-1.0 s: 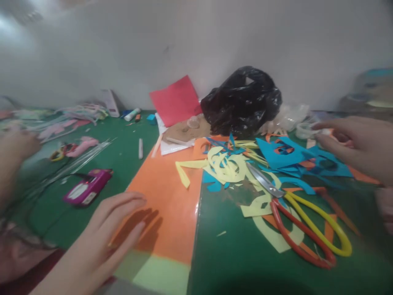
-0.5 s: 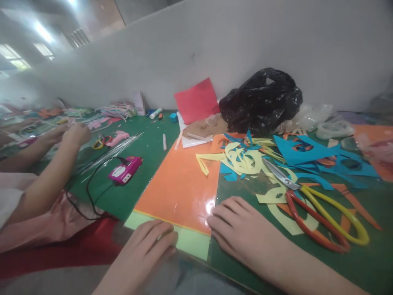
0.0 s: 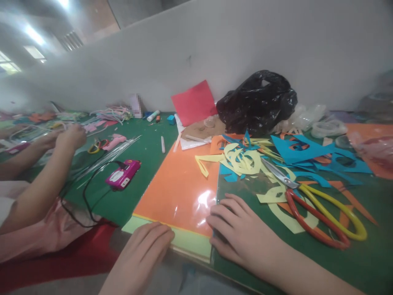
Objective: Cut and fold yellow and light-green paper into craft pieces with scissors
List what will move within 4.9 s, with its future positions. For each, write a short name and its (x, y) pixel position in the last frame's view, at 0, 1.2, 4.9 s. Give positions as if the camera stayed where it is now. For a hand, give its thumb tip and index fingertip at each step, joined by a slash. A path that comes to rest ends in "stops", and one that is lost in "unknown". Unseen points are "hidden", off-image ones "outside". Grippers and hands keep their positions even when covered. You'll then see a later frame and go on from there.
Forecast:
light-green paper sheet: (184, 240) (180, 239) (203, 178)
left hand: (161, 246)/(172, 237) (158, 241)/(168, 239) (158, 83)/(149, 96)

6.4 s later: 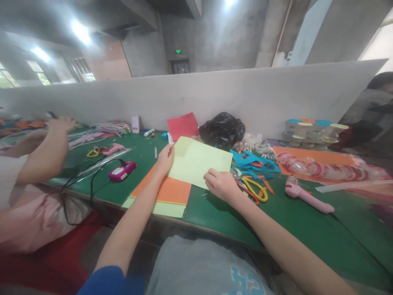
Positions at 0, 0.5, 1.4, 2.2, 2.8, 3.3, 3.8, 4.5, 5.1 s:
light-green paper sheet: (198, 162) (196, 160) (188, 156) (188, 156) (192, 165) (199, 174) (201, 184) (197, 177) (204, 206)
left hand: (174, 149)/(176, 147) (170, 149)/(172, 147) (162, 149)/(163, 147) (166, 148)/(167, 147) (167, 154)/(167, 152) (186, 164)/(184, 152) (203, 166)/(203, 164) (185, 164)/(188, 163) (195, 169)/(199, 162)
right hand: (207, 177)/(208, 181) (201, 183)/(204, 172) (221, 166)/(217, 167) (218, 153)/(216, 155) (218, 153)/(216, 153) (215, 157)/(214, 154) (212, 163)/(210, 162) (218, 148)/(209, 149) (212, 159)/(210, 159)

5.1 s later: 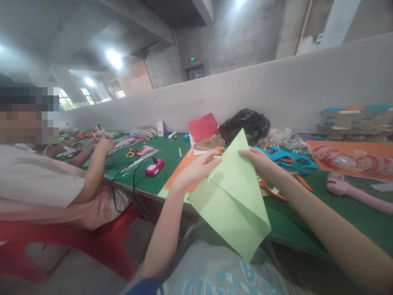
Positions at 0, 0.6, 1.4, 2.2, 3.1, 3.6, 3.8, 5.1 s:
light-green paper sheet: (232, 197) (235, 203) (234, 207) (237, 207) (238, 208) (241, 208) (243, 209) (250, 215)
left hand: (223, 160)/(225, 155) (225, 161)/(224, 172) (222, 164)/(222, 175) (225, 164)/(224, 173) (230, 167)/(224, 177) (232, 168)/(225, 177) (232, 168)/(225, 176) (242, 149)/(238, 154)
right hand: (238, 152)/(235, 152) (233, 157)/(229, 155) (233, 158)/(229, 156) (235, 154)/(234, 153) (239, 146)/(241, 151) (242, 141)/(246, 148) (243, 141)/(247, 148) (236, 154)/(237, 159)

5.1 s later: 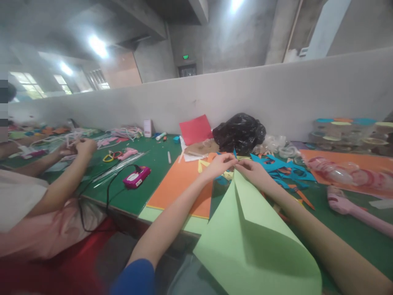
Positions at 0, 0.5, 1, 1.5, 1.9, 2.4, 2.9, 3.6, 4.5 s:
light-green paper sheet: (252, 242) (248, 240) (238, 221) (236, 222) (235, 220) (235, 208) (232, 195) (222, 182) (217, 175)
left hand: (241, 160)/(236, 165) (245, 167)/(239, 169) (246, 172)/(242, 175) (243, 169)/(242, 173) (243, 168)/(237, 174) (236, 161)/(231, 167) (224, 153)/(221, 159) (215, 147)/(213, 152) (207, 144)/(205, 149)
right hand: (234, 165)/(234, 170) (238, 160)/(240, 166) (250, 152)/(252, 158) (250, 155)/(252, 161) (251, 154)/(253, 159) (240, 165)/(239, 168) (233, 175)/(232, 177) (233, 173)/(240, 178) (232, 175)/(240, 181)

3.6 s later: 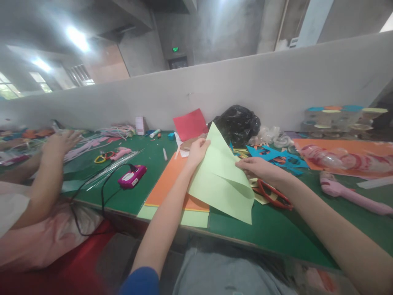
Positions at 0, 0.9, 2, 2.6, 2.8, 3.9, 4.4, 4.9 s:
light-green paper sheet: (220, 175) (214, 169) (206, 161) (210, 163) (211, 166) (228, 179) (223, 175) (221, 172)
left hand: (210, 140)/(209, 146) (202, 138)/(201, 144) (187, 133)/(187, 139) (190, 137)/(189, 138) (193, 141)/(192, 141) (216, 142)/(216, 138) (212, 141)/(211, 136) (209, 139)/(209, 134)
right hand: (230, 166)/(237, 170) (230, 167)/(237, 173) (230, 158)/(239, 169) (235, 159)/(243, 167) (236, 162)/(244, 168) (229, 171)/(229, 174) (232, 173)/(249, 177) (231, 170)/(244, 178)

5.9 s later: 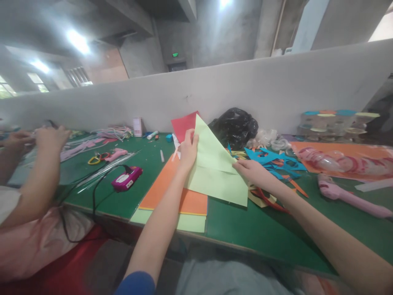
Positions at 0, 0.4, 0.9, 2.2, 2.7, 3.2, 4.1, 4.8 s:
light-green paper sheet: (214, 166) (208, 165) (207, 163) (227, 182) (223, 174) (221, 173) (222, 178) (227, 186)
left hand: (196, 135)/(195, 132) (191, 133)/(190, 131) (189, 135)/(189, 133) (216, 145)/(216, 141) (210, 141)/(209, 139) (206, 140)/(205, 138) (208, 143)/(208, 140) (216, 145)/(216, 141)
right hand: (233, 163)/(243, 172) (232, 165)/(238, 173) (233, 163)/(245, 177) (233, 169)/(244, 177) (232, 165)/(240, 176) (232, 164)/(234, 173) (232, 162)/(234, 170) (230, 166)/(231, 173)

